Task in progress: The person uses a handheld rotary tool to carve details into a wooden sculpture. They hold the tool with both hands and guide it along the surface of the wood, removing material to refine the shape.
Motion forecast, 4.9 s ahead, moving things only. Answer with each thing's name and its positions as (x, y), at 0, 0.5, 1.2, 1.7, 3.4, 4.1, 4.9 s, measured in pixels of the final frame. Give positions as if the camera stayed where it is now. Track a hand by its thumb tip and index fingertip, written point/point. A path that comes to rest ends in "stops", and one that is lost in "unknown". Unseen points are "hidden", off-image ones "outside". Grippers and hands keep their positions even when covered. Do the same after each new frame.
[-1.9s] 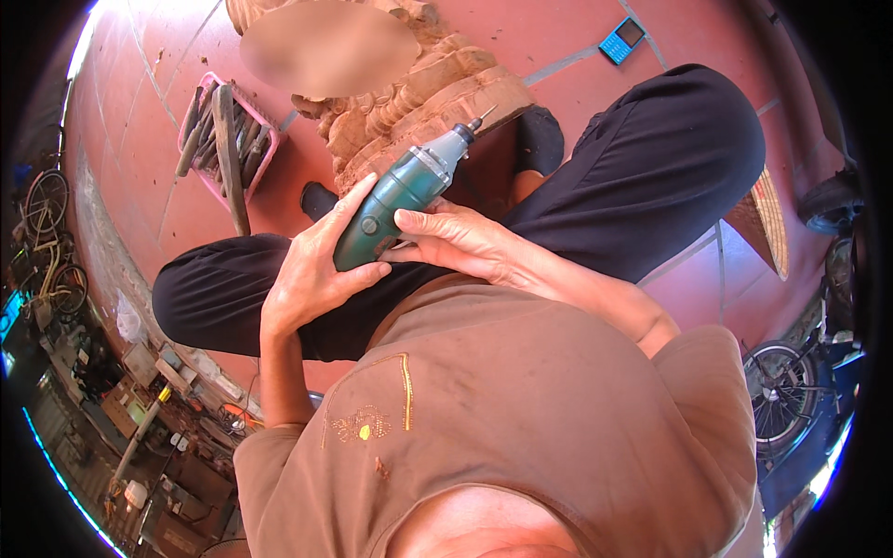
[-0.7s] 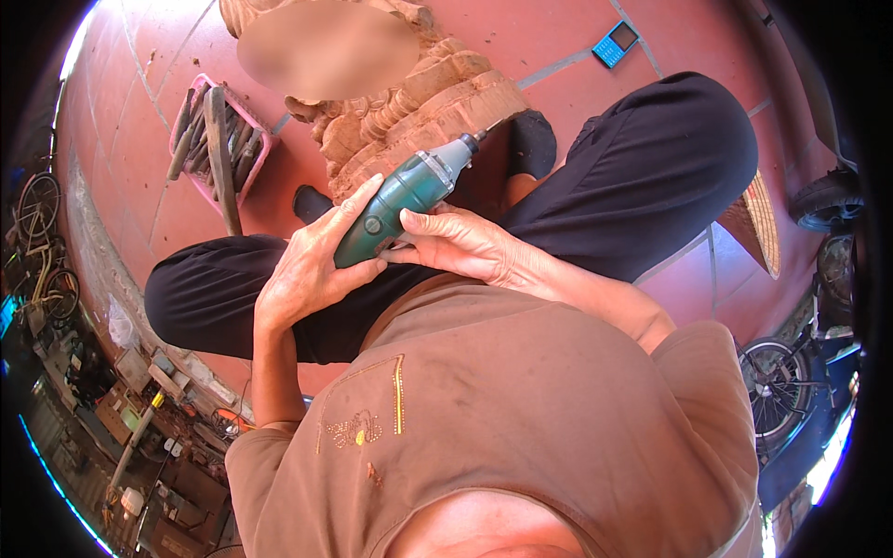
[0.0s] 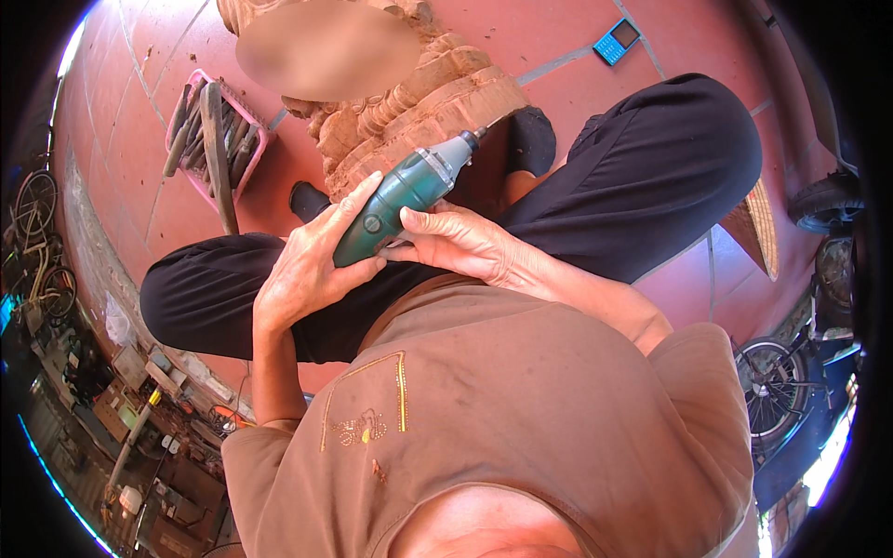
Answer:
green rotary carving tool: (403, 194) (403, 194) (401, 191) (399, 189) (392, 180) stops
left hand: (373, 260)/(376, 172) (372, 261)/(376, 172) (372, 259)/(373, 170) (370, 258)/(371, 169) (370, 251)/(360, 158) stops
right hand: (405, 211)/(372, 198) (404, 211)/(372, 195) (403, 209)/(370, 193) (402, 205)/(369, 189) (394, 191)/(361, 180) stops

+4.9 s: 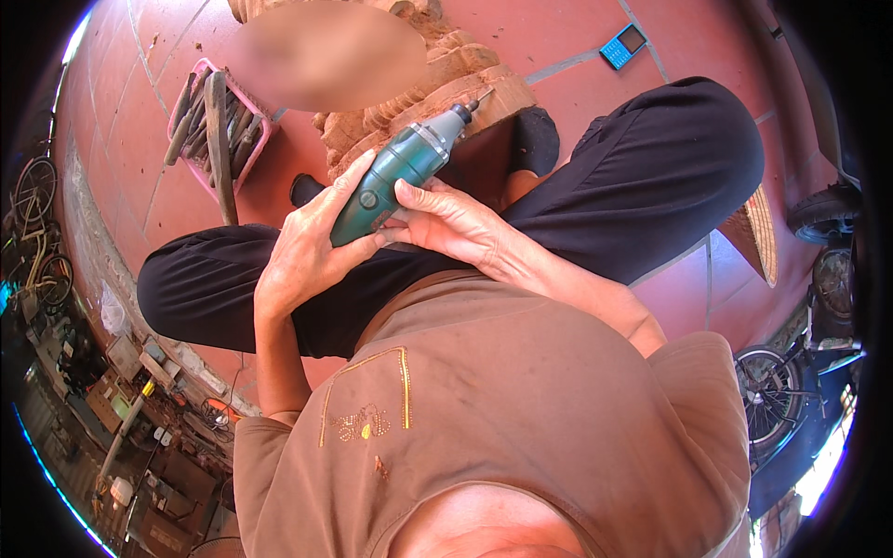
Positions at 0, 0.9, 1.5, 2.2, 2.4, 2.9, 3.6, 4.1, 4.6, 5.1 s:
green rotary carving tool: (396, 172) (404, 182) (407, 187) (408, 186) (406, 185) (402, 180) (394, 171) (392, 167) (397, 170) (403, 177)
left hand: (376, 242)/(366, 154) (376, 250)/(378, 160) (379, 254)/(381, 165) (380, 252)/(380, 163) (379, 251)/(380, 162) (373, 246)/(376, 156) (373, 236)/(367, 149) (374, 231)/(366, 145) (375, 237)/(370, 150) (374, 244)/(375, 156)
right hand: (400, 183)/(368, 171) (405, 197)/(375, 179) (411, 202)/(377, 184) (411, 200)/(377, 181) (411, 199)/(376, 180) (405, 193)/(372, 175) (399, 180)/(366, 170) (398, 175)/(365, 167) (402, 181)/(370, 170) (407, 190)/(373, 174)

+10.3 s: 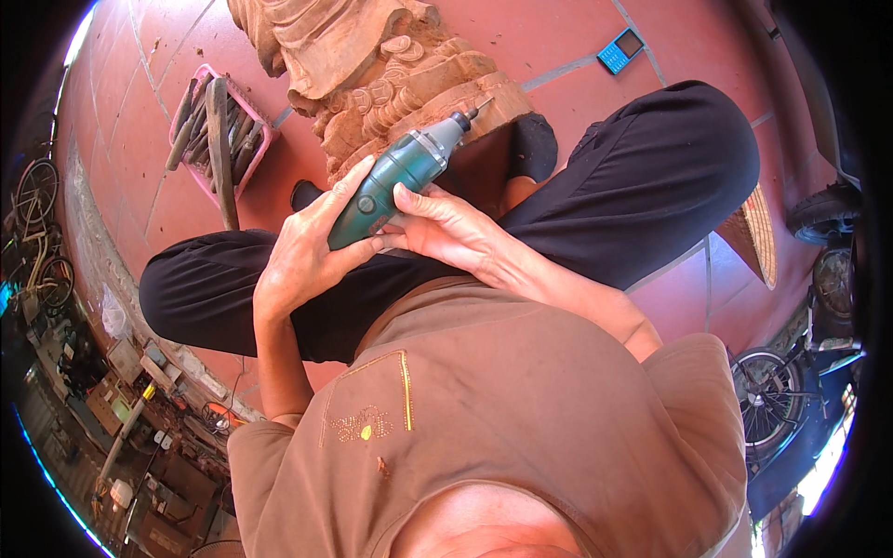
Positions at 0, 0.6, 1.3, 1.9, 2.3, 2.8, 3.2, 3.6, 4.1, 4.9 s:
right hand: (399, 186)/(368, 179) (394, 185)/(365, 177) (395, 186)/(364, 179) (402, 197)/(370, 184) (408, 204)/(376, 186) (407, 202)/(376, 183) (401, 191)/(369, 180) stops

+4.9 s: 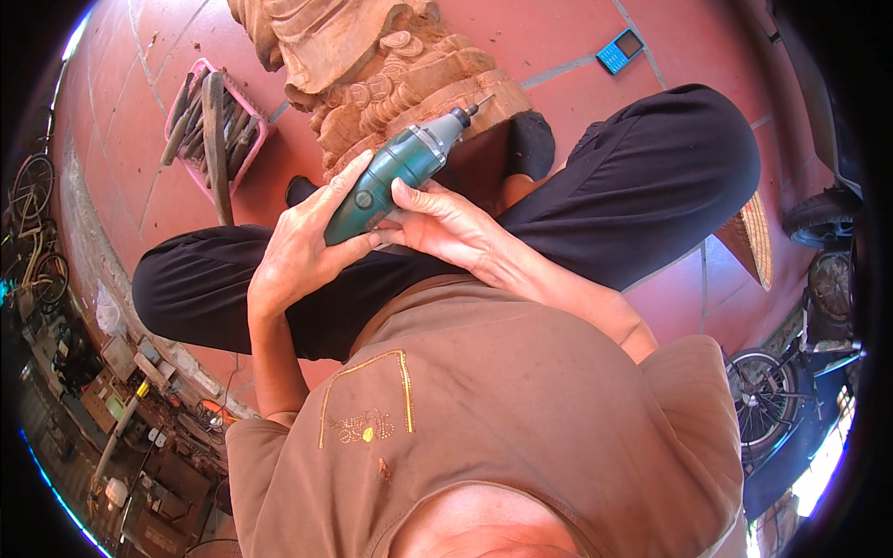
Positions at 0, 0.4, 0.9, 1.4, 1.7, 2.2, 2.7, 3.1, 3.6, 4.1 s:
green rotary carving tool: (393, 173) (402, 183) (403, 186) (392, 174) (386, 170) (394, 181) (405, 191) (393, 179) (388, 171) (396, 178)
left hand: (369, 238)/(367, 152) (374, 249)/(375, 160) (375, 253)/(376, 164) (367, 239)/(364, 152) (368, 235)/(362, 147) (370, 247)/(368, 159) (374, 257)/(378, 169) (369, 247)/(366, 158) (369, 240)/(361, 151) (371, 247)/(369, 158)
right hand: (397, 182)/(364, 170) (404, 194)/(372, 178) (407, 197)/(373, 180) (395, 183)/(362, 173) (391, 176)/(360, 168) (398, 190)/(367, 177) (407, 202)/(373, 185) (396, 188)/(364, 179) (391, 178)/(362, 175) (399, 188)/(366, 175)

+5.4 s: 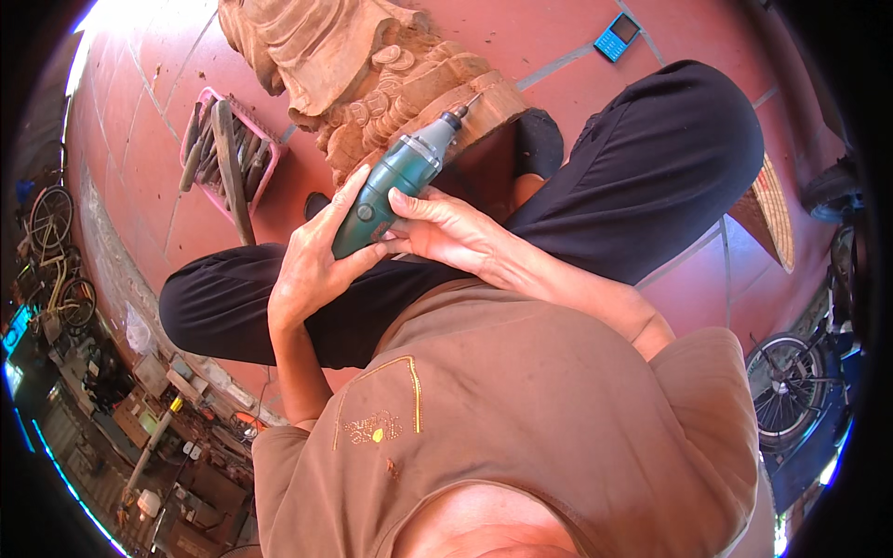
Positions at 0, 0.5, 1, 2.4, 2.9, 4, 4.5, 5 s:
green rotary carving tool: (393, 183) (386, 202) (386, 203) (415, 197) (418, 197) (395, 71) (425, 75) (438, 65)
left hand: (382, 248)/(364, 164) (376, 273)/(358, 182) (382, 281)/(351, 188) (390, 290)/(385, 170) (375, 299)/(377, 171) (281, 130)/(403, 21) (313, 107)/(431, 28) (331, 79)/(447, 25)
right hand: (394, 191)/(370, 189) (384, 219)/(356, 201) (393, 228)/(356, 212) (430, 223)/(363, 208) (432, 223)/(364, 221) (399, 61)/(314, 68) (432, 61)/(361, 59) (446, 54)/(378, 45)

